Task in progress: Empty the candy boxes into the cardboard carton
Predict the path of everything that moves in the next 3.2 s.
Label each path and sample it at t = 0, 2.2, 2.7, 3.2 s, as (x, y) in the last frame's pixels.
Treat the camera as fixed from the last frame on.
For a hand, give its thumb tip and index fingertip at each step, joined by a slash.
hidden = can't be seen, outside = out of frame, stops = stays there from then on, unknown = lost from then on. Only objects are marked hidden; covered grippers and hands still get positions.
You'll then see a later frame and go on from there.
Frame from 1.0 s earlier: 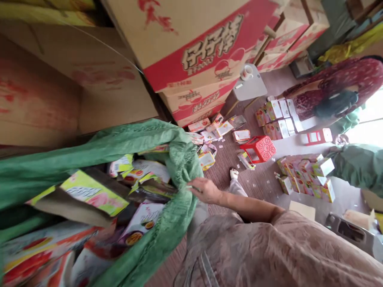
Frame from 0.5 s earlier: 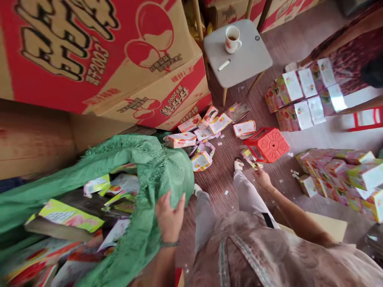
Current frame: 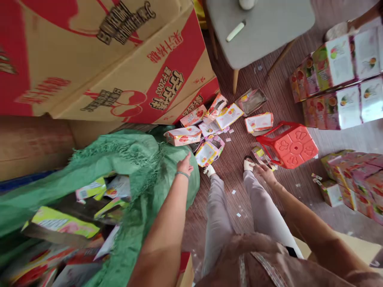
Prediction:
orange and white candy box: (184, 136) (193, 134) (203, 149) (213, 163)
pink opened candy box: (215, 143) (242, 146) (251, 151) (220, 139)
right hand: (257, 165)/(256, 169) (243, 151)/(248, 153) (253, 158)/(254, 157) (227, 147)/(225, 149)

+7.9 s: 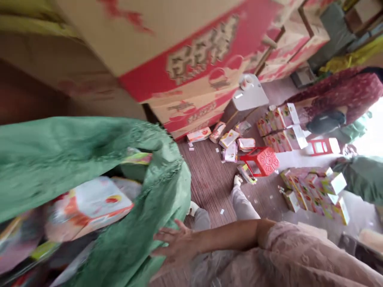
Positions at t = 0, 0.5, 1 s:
right hand: (151, 267)/(152, 253) (259, 160)/(258, 161) (242, 147)/(244, 146)

